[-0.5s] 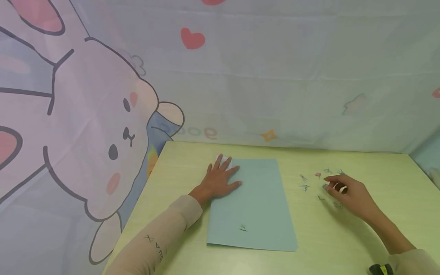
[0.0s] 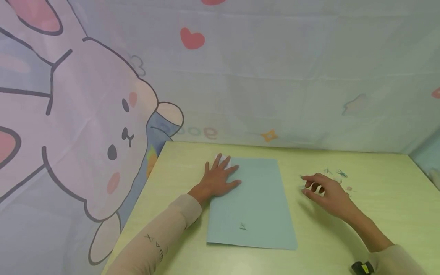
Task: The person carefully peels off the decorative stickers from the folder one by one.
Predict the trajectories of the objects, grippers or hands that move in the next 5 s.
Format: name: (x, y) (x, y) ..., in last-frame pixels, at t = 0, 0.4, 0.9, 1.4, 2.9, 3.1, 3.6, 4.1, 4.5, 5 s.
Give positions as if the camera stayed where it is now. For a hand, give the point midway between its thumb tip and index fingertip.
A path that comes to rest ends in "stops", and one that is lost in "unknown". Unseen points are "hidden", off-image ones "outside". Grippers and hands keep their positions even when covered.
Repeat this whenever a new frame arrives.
small green sticker: (243, 226) (243, 226) (243, 226) (243, 226) (243, 226) (243, 226) (246, 221) (262, 207) (298, 182) (309, 186)
right hand: (295, 182) (279, 186) (260, 193) (245, 207) (241, 224) (241, 222) (244, 216) (260, 203) (289, 179) (303, 183)

